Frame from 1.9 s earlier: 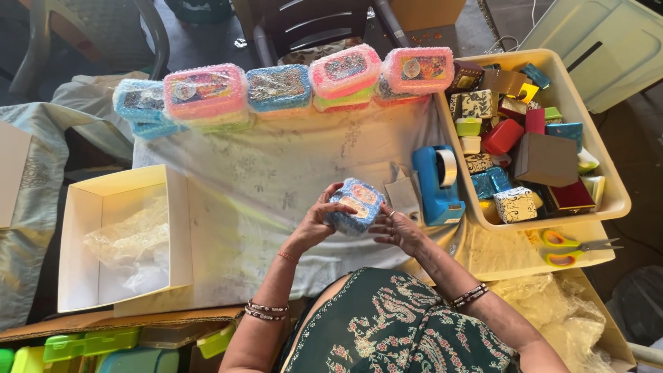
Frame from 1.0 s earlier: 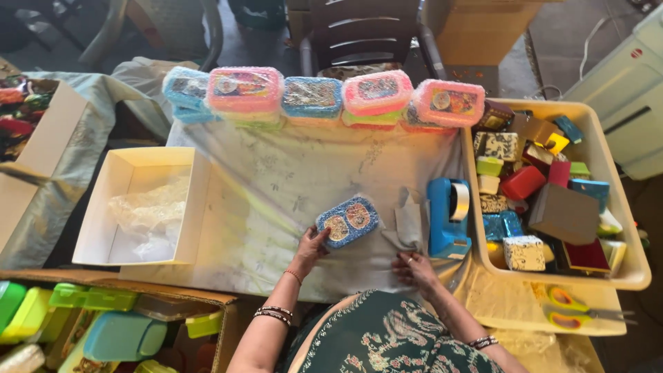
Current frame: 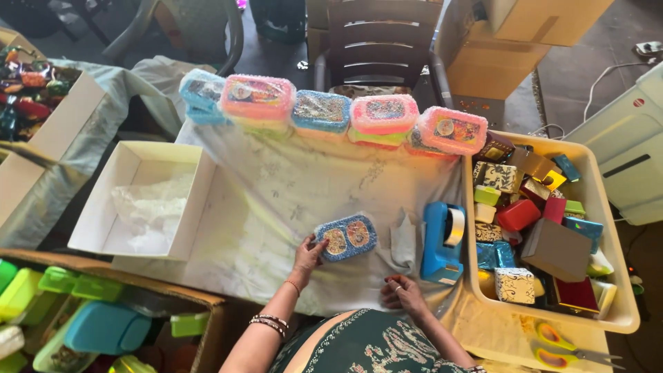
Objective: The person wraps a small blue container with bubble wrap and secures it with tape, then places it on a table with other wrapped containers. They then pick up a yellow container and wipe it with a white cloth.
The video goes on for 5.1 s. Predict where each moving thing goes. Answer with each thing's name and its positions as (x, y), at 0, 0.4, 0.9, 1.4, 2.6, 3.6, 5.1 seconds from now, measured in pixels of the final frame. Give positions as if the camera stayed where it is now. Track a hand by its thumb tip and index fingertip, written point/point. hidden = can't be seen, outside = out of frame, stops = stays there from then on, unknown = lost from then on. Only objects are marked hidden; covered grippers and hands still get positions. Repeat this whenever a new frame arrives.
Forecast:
blue bubble-wrapped container: (346, 238) (336, 184) (318, 101) (320, 94) (330, 88) stops
left hand: (328, 240)/(321, 233) (316, 187)/(307, 180) (301, 92)/(287, 86) (301, 92)/(303, 82) (346, 230)/(349, 212) (342, 235)/(343, 219) (343, 238)/(343, 222)
right hand: (391, 280)/(386, 281) (392, 279)/(387, 280) (394, 279)/(391, 280) (394, 278)/(392, 279) (393, 268)/(391, 269) (519, 286)/(534, 285) (525, 310)/(523, 299)

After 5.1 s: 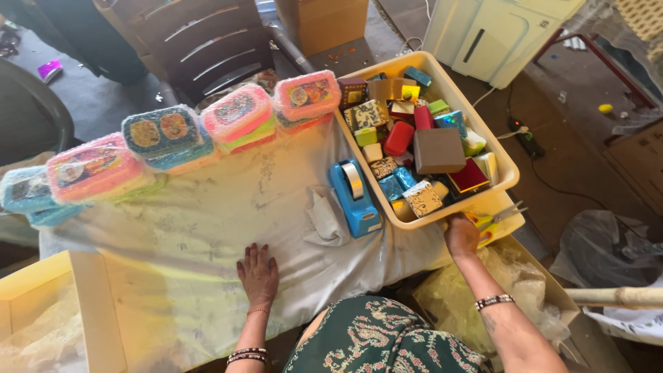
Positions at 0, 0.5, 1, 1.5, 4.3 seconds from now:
left hand: (272, 260)/(265, 246) (275, 261)/(267, 247) (277, 264)/(269, 249) (278, 272)/(269, 257) outside
right hand: (450, 224)/(445, 216) (400, 247)/(399, 241) (344, 304)/(348, 307) (333, 268)/(339, 266) (344, 261)/(352, 262)

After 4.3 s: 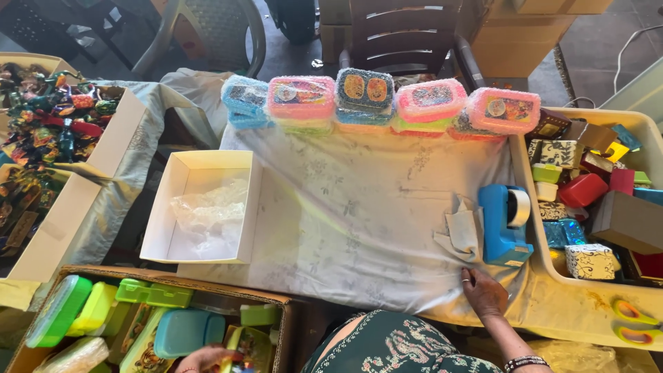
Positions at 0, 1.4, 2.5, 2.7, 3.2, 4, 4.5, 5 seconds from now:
yellow container with cartoon lid: (247, 354) (432, 194) (432, 194) (432, 194) (431, 200) (427, 225) stops
white cloth: (460, 231) (472, 226) (457, 253) (457, 250) (463, 255) (402, 220) (407, 219) (429, 205)
left hand: (238, 355)/(228, 356) (378, 270)/(377, 246) (373, 282)/(366, 261) (379, 267)/(370, 246) (420, 225)/(413, 179) (413, 256)/(402, 211) (412, 257)/(393, 208) (414, 259)/(395, 208)
right hand: (463, 271)/(469, 276) (462, 242)/(465, 225) (464, 274)/(467, 267) (462, 272)/(466, 263) (462, 274)/(465, 253) (406, 239)/(406, 217) (406, 237)/(416, 215) (423, 220)/(429, 199)

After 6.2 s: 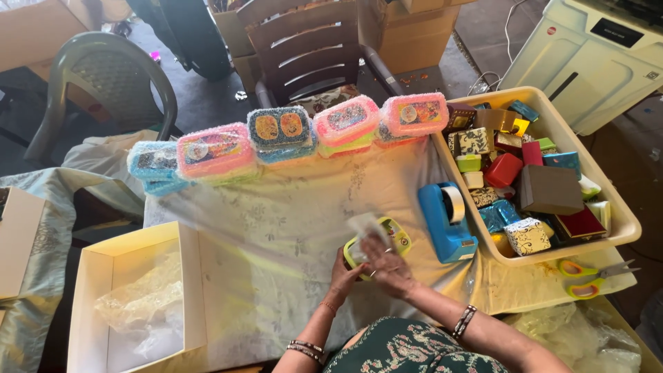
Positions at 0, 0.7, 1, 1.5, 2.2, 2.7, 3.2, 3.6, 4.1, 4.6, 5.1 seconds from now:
yellow container with cartoon lid: (377, 247) (377, 246) (373, 254) (371, 260) (359, 244) (377, 249) (364, 250) (366, 257) stops
white cloth: (367, 231) (361, 239) (384, 230) (391, 234) (395, 249) (404, 235) (396, 238) (381, 220) (360, 237) (345, 244) (381, 238)
left hand: (367, 264)/(355, 245) (361, 267)/(354, 247) (364, 265)/(354, 246) (361, 255)/(357, 250) (339, 245)/(339, 241) (369, 264)/(373, 259) (335, 245)/(331, 231) (347, 258)/(345, 250) (347, 262)/(343, 257) (346, 265)/(339, 250) (350, 263)/(342, 248)
right hand: (367, 259)/(366, 235) (356, 267)/(352, 244) (369, 250)/(363, 231) (392, 240)/(393, 228) (401, 236)/(386, 235) (407, 224)/(393, 224) (389, 245)/(385, 238) (377, 230)/(382, 220) (363, 257)/(359, 233) (347, 280)/(343, 252) (386, 236)/(386, 223)

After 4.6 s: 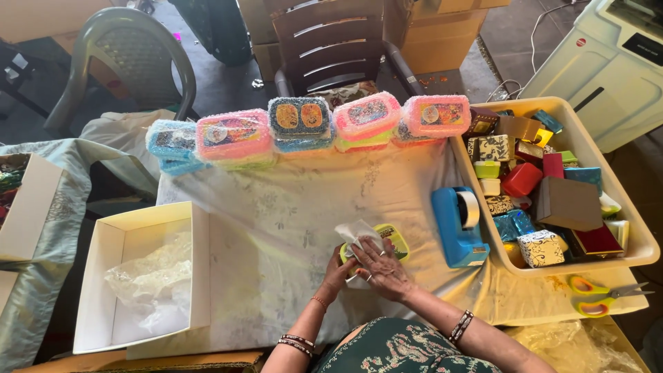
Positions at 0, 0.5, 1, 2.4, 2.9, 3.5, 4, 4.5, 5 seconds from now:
white cloth: (357, 236) (393, 235) (404, 244) (395, 240) (347, 245) (371, 232) (388, 232) (405, 249) (400, 249)
left hand: (355, 258)/(349, 243) (360, 256)/(352, 240) (359, 254)/(361, 243) (365, 253)/(362, 240) (351, 247)/(348, 242) (358, 251)/(353, 242) (357, 252)/(353, 243) (367, 252)/(363, 243) (355, 241)/(352, 234)
right hand: (356, 272)/(355, 244) (398, 232)/(399, 220) (404, 235)/(393, 238) (396, 244)/(391, 231) (357, 269)/(350, 247) (374, 257)/(371, 234) (388, 237)/(392, 215) (409, 241)/(408, 234) (406, 236)/(400, 228)

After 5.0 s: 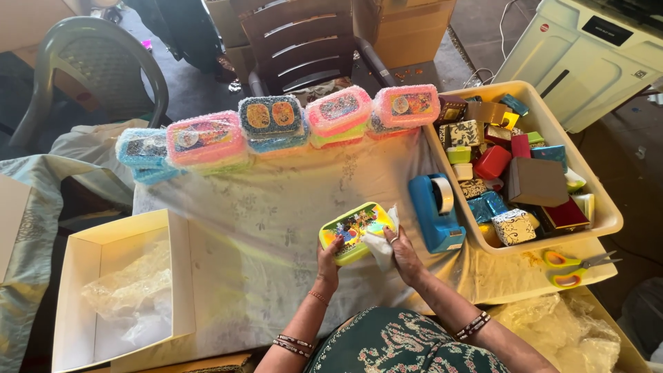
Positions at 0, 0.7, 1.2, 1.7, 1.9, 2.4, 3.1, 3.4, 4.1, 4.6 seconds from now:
yellow container with cartoon lid: (356, 233) (370, 232) (368, 249) (363, 245) (362, 244) (362, 243) (371, 252) (362, 237) (371, 249) (372, 266)
white cloth: (383, 241) (385, 249) (380, 225) (348, 228) (376, 224) (352, 228) (390, 234) (390, 233) (380, 238) (371, 244)
left hand: (339, 237)/(336, 230) (364, 249)/(356, 240) (346, 243)/(344, 237) (344, 247)/(336, 242) (346, 246)/(336, 241) (345, 246)/(336, 234) (346, 249)/(345, 235) (337, 238)/(333, 227) (367, 256)/(364, 247) (355, 254)/(353, 243)
right hand: (389, 228)/(383, 221) (382, 236)/(383, 226) (379, 228)/(381, 221) (354, 253)/(349, 228) (376, 231)/(378, 207) (358, 256)/(354, 231) (398, 223)/(389, 226) (399, 223)/(385, 221) (389, 231)/(379, 226) (375, 240)/(371, 239)

